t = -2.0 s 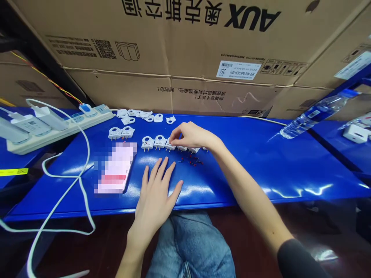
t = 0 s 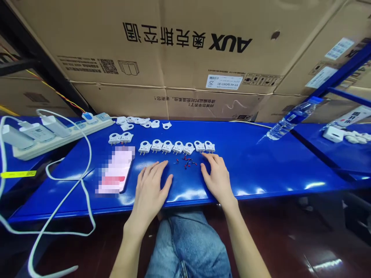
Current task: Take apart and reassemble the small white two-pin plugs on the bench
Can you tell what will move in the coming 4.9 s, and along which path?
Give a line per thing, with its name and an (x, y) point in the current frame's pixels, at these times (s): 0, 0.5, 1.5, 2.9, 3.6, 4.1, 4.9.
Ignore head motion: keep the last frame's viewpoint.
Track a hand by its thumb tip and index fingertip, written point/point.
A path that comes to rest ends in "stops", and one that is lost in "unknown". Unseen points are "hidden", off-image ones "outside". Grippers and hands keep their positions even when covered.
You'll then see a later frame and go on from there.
left hand: (170, 174)/(168, 162) (174, 174)/(174, 162) (173, 175)/(172, 164) (173, 175)/(171, 162) (177, 180)/(170, 157) (172, 176)/(167, 159) (140, 164)/(145, 151)
right hand: (204, 163)/(201, 154) (197, 166)/(194, 159) (197, 168)/(193, 161) (195, 175)/(195, 160) (190, 176)/(195, 155) (198, 174)/(204, 156) (219, 163)/(211, 155)

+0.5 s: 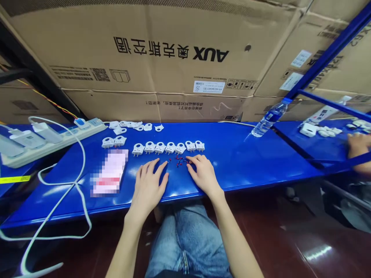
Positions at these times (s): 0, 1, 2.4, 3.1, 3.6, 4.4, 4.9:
left hand: (167, 172)/(167, 162) (166, 173)/(165, 163) (167, 173)/(164, 162) (170, 178)/(163, 157) (165, 174)/(160, 159) (134, 164)/(139, 152) (165, 176)/(163, 164)
right hand: (188, 164)/(186, 158) (188, 166)/(184, 159) (186, 172)/(187, 158) (182, 173)/(186, 154) (189, 170)/(194, 154) (207, 159)/(200, 152) (185, 167)/(185, 155)

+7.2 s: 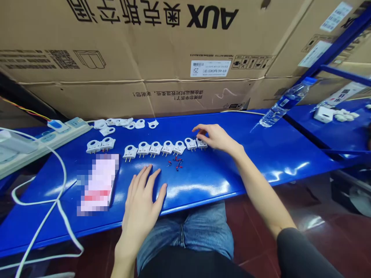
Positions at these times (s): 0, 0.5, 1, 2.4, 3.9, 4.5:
right hand: (198, 136)/(193, 133) (200, 140)/(198, 141) (202, 140)/(200, 141) (205, 145)/(199, 139) (185, 154)/(183, 156) (192, 138)/(191, 139)

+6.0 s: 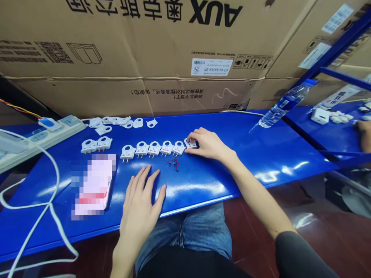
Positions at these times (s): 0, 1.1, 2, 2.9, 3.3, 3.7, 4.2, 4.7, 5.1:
right hand: (186, 150)/(188, 142) (182, 150)/(182, 147) (178, 166)/(173, 167) (180, 144)/(177, 145) (180, 141)/(176, 142) (179, 145)/(177, 146) (177, 143)/(176, 144) (177, 151)/(174, 145) (182, 150)/(176, 147)

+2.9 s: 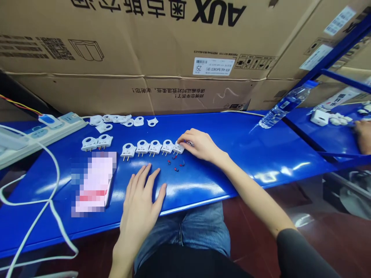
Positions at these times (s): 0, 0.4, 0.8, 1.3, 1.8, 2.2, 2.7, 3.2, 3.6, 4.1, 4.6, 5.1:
right hand: (182, 143)/(178, 144) (182, 140)/(177, 141) (180, 144)/(178, 145) (178, 142)/(177, 143) (178, 150)/(175, 144) (183, 149)/(177, 145) (177, 149)/(174, 148) (179, 142)/(173, 141) (183, 137)/(175, 139) (182, 140)/(176, 141) (184, 136)/(179, 134) (178, 142)/(177, 143)

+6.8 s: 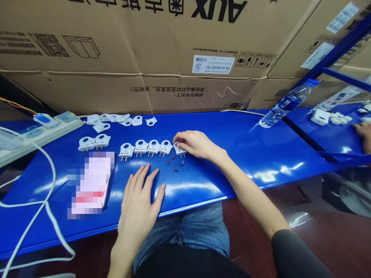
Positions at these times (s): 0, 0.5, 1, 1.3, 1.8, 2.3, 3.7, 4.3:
left hand: (163, 184)/(158, 169) (163, 184)/(158, 169) (163, 184)/(158, 169) (163, 184)/(158, 169) (163, 184)/(158, 169) (163, 184)/(159, 169) (166, 169)/(166, 156) (167, 170)/(167, 159)
right hand: (178, 143)/(174, 143) (177, 144)/(173, 144) (177, 143)/(174, 144) (176, 144)/(177, 142) (179, 152)/(178, 146) (179, 150)/(177, 145) (181, 161)/(181, 163) (179, 150)/(175, 151)

